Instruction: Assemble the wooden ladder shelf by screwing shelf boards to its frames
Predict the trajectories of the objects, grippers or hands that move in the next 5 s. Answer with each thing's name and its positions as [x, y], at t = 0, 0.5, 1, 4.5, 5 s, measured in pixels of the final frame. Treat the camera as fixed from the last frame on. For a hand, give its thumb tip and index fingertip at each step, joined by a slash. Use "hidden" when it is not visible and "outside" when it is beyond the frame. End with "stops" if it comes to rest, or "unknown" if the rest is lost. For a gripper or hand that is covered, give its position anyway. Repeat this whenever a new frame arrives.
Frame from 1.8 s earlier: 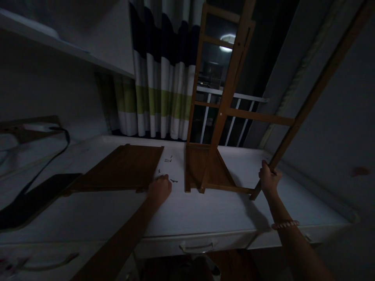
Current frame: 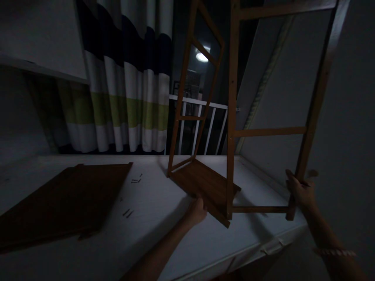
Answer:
wooden ladder side frame: [271, 132] hidden hidden [241, 175] [243, 176]
wooden ladder frame with attached shelf board: [191, 118] [192, 120] hidden hidden [157, 120]
left hand: [205, 207]/[203, 199] [183, 144]/[180, 143] unknown

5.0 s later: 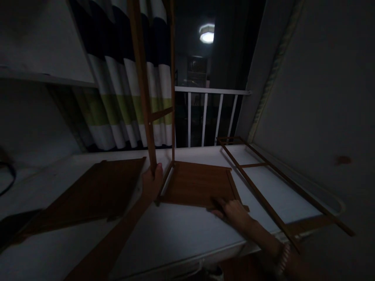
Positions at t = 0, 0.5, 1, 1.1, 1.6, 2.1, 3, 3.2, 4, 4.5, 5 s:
wooden ladder frame with attached shelf board: [162, 114] [163, 115] [169, 119] [179, 118] [202, 119] [206, 119] stops
small metal hex key: hidden [193, 222] hidden hidden hidden hidden [238, 202] [241, 199] [238, 200] [236, 199] [234, 199]
left hand: [160, 165]/[161, 174] [163, 179]/[165, 185] [188, 178]/[186, 186] [199, 178]/[195, 182] [197, 178]/[199, 172] [169, 158]/[174, 164] [178, 178]/[180, 180] [179, 184]/[181, 185] [180, 196]/[180, 195] stops
right hand: [212, 211]/[212, 197] [182, 221]/[184, 206] [190, 215]/[190, 197] [198, 214]/[196, 196] [227, 175]/[228, 174] [228, 168]/[230, 178] [247, 211]/[238, 200] [247, 208]/[240, 196] [241, 204]/[238, 203] [239, 204]/[236, 203] [236, 202]/[232, 206]

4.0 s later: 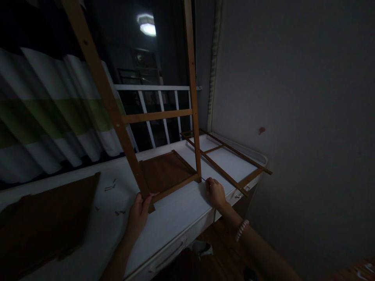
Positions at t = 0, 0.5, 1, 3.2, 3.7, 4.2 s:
wooden ladder frame with attached shelf board: [159, 116] [158, 115] [159, 116] hidden [174, 117] [165, 113]
right hand: [207, 183]/[205, 183] [206, 183]/[204, 184] [204, 183]/[201, 187] [202, 186]/[202, 181] [205, 186]/[202, 175] [205, 180]/[206, 172]

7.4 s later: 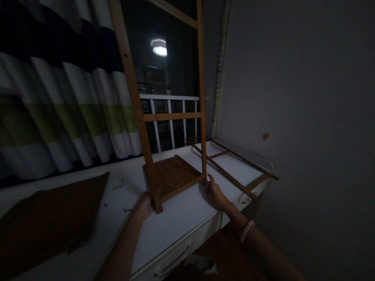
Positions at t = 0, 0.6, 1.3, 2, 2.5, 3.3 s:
small metal hex key: [207, 180] [208, 179] [209, 180] [211, 182] [218, 180] [211, 181]
right hand: [206, 187]/[205, 174] [209, 178]/[209, 181] [212, 184]/[210, 181] [213, 184]/[210, 185] [222, 183]/[219, 186] [215, 184]/[213, 186]

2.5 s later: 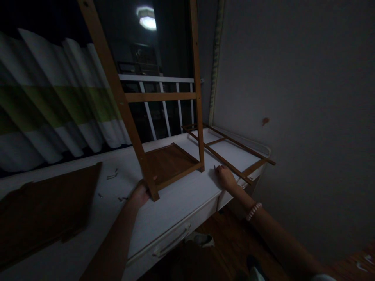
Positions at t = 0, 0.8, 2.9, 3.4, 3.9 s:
small metal hex key: [215, 168] [207, 169] stops
right hand: [218, 171]/[216, 173] [212, 172]/[209, 174] [209, 176]/[202, 171] [213, 175]/[206, 168] [209, 169]/[209, 174]

